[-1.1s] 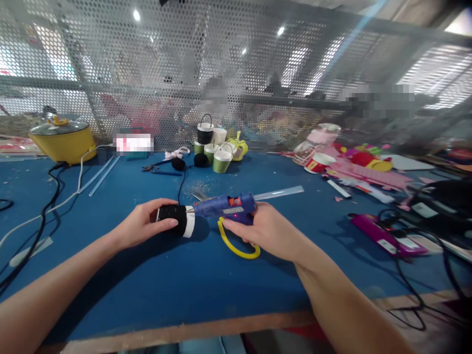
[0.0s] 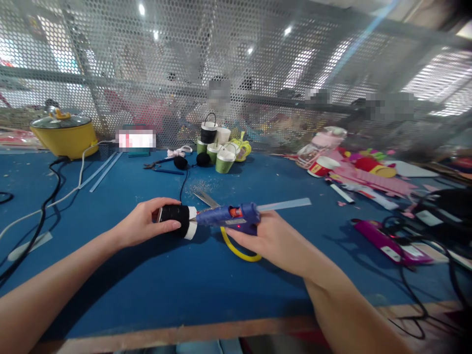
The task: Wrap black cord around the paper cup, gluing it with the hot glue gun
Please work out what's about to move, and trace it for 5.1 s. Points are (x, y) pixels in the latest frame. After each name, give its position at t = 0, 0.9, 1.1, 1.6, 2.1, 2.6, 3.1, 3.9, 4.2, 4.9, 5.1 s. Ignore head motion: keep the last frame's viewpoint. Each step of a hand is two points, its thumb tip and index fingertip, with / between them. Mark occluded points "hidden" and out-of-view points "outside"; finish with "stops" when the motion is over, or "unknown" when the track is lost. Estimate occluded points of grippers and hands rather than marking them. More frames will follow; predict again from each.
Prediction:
blue hot glue gun: (232, 215) (230, 208) (234, 215) (229, 207) (230, 209) (232, 214) (232, 213) (229, 208) (229, 207) (223, 184) (223, 188)
left hand: (178, 223)/(180, 205) (177, 231)/(182, 208) (178, 232)/(183, 208) (176, 238)/(184, 212) (177, 236)/(183, 211) (179, 227)/(179, 207) (179, 227)/(179, 207) (178, 238)/(183, 212) (178, 237)/(183, 211) (177, 230)/(177, 192) (180, 231)/(180, 191)
right hand: (228, 227)/(235, 237) (227, 221)/(235, 232) (229, 226)/(237, 235) (227, 220)/(239, 232) (227, 221)/(240, 232) (227, 225)/(235, 234) (227, 226)/(240, 236) (226, 219)/(241, 231) (226, 220)/(242, 231) (228, 182)/(235, 197) (221, 185)/(228, 193)

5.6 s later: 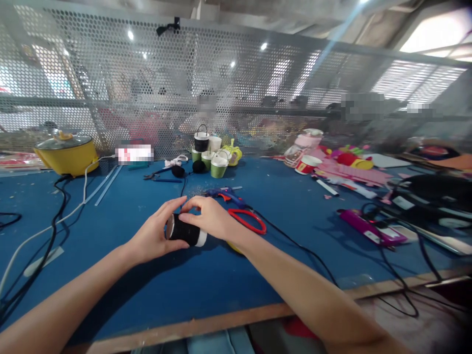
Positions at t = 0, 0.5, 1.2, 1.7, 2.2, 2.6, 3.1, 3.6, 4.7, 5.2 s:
paper cup wrapped in black cord: (187, 231) (187, 228) (192, 233) (193, 232) (194, 232) (194, 232) (188, 219) (187, 223) (189, 231) (186, 227)
blue hot glue gun: (223, 195) (223, 195) (223, 195) (223, 195) (223, 195) (223, 195) (223, 195) (223, 195) (223, 195) (227, 180)
left hand: (186, 241)/(188, 198) (188, 232)/(184, 215) (190, 247)/(190, 218) (190, 250)/(192, 218) (191, 250)/(193, 217) (190, 250)/(192, 217) (188, 235)/(184, 208) (189, 230)/(187, 211) (190, 242)/(191, 216) (186, 238)/(188, 213)
right hand: (180, 216)/(180, 216) (199, 194)/(202, 193) (197, 200)/(196, 198) (196, 206)/(194, 202) (195, 208)/(193, 205) (195, 208)/(193, 206) (200, 197)/(207, 212) (202, 203)/(203, 211) (221, 182)/(223, 188) (229, 194)/(229, 188)

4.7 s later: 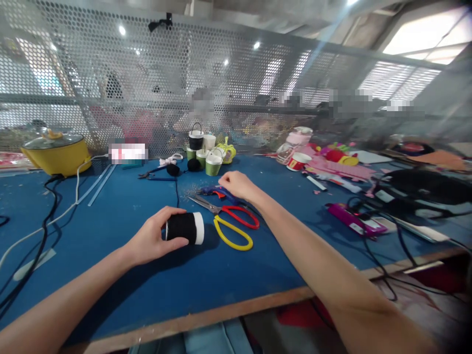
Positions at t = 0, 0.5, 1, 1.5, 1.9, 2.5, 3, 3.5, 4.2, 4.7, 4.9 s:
paper cup wrapped in black cord: (184, 228) (181, 224) (180, 220) (178, 209) (178, 211) (178, 212) (178, 211) (178, 211) (178, 211) (181, 214) (181, 214)
blue hot glue gun: (222, 192) (220, 178) (222, 182) (221, 177) (221, 195) stops
left hand: (185, 239)/(186, 213) (181, 235)/(183, 210) (182, 229)/(179, 208) (180, 216)/(178, 200) (179, 220)/(179, 200) (180, 219)/(180, 200) (179, 221)/(181, 199) (178, 220)/(179, 199) (179, 221)/(179, 199) (181, 225)/(183, 201) (181, 226)/(183, 201)
right hand: (215, 180)/(217, 185) (224, 191)/(223, 185) (219, 201)/(217, 206) (218, 196)/(224, 204) (218, 210)/(222, 216) (221, 214)/(225, 219) (221, 212)/(223, 217) (221, 213)/(225, 217) (223, 212)/(225, 215) (227, 208)/(217, 211) (226, 210)/(218, 211)

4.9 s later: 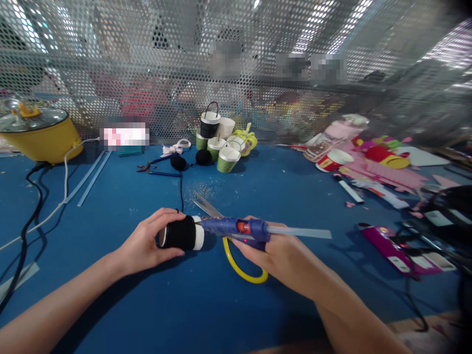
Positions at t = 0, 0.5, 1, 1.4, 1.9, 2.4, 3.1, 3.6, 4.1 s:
blue hot glue gun: (238, 228) (235, 225) (237, 232) (238, 232) (235, 225) (238, 231) (239, 250) (242, 196) (246, 225)
left hand: (181, 248)/(186, 217) (182, 248)/(186, 218) (181, 239)/(180, 213) (181, 238)/(179, 213) (183, 251)/(188, 219) (183, 247)/(185, 217) (181, 233)/(178, 212) (181, 240)/(180, 212) (187, 254)/(191, 223)
right hand: (240, 236)/(228, 233) (240, 232)/(228, 229) (237, 242)/(226, 242) (239, 242)/(228, 243) (240, 232)/(228, 230) (241, 235)/(231, 236) (235, 243)/(230, 245) (238, 186)/(241, 201) unknown

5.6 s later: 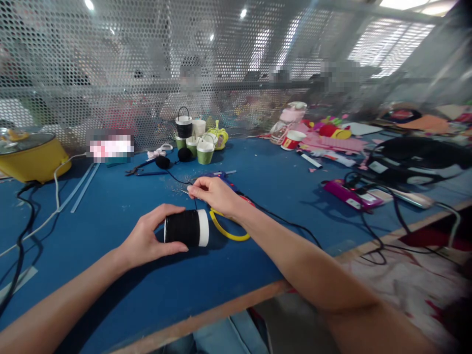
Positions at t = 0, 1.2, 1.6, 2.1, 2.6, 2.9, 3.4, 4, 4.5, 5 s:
paper cup wrapped in black cord: (187, 228) (186, 223) (185, 223) (178, 211) (177, 212) (181, 218) (186, 230) (192, 237) (183, 221) (177, 215)
ball of black cord: (163, 162) (163, 162) (163, 162) (163, 162) (163, 162) (163, 162) (163, 162) (163, 160) (165, 152) (168, 157)
left hand: (185, 245)/(186, 211) (183, 243)/(183, 208) (183, 243)/(183, 209) (180, 226)/(176, 198) (178, 221)/(175, 199) (182, 229)/(180, 204) (187, 242)/(187, 208) (192, 252)/(194, 215) (184, 234)/(183, 204) (177, 226)/(177, 200)
right hand: (187, 189)/(192, 197) (184, 199)/(189, 204) (184, 199)/(190, 206) (190, 188)/(197, 201) (191, 182)/(190, 190) (188, 178)/(177, 199) (163, 168)/(159, 189) (154, 138)/(153, 153) (182, 156)/(191, 167) (223, 187)/(221, 182)

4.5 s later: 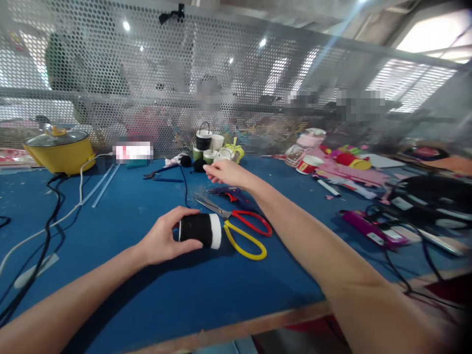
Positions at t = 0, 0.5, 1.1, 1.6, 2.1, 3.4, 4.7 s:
paper cup wrapped in black cord: (200, 231) (193, 224) (184, 218) (185, 220) (185, 221) (188, 227) (186, 223)
blue hot glue gun: (225, 194) (228, 192) (234, 197) (232, 206) (232, 209) (231, 205) (234, 213)
left hand: (201, 244)/(201, 214) (192, 235)/(194, 209) (187, 226)/(183, 205) (187, 227)/(182, 207) (188, 228)/(184, 207) (187, 238)/(190, 213) (187, 233)/(186, 209)
right hand: (202, 167)/(208, 178) (236, 202)/(235, 197) (228, 211)/(234, 217) (229, 217)/(240, 226) (230, 219)/(241, 229) (232, 215)/(247, 224) (233, 222)/(254, 232)

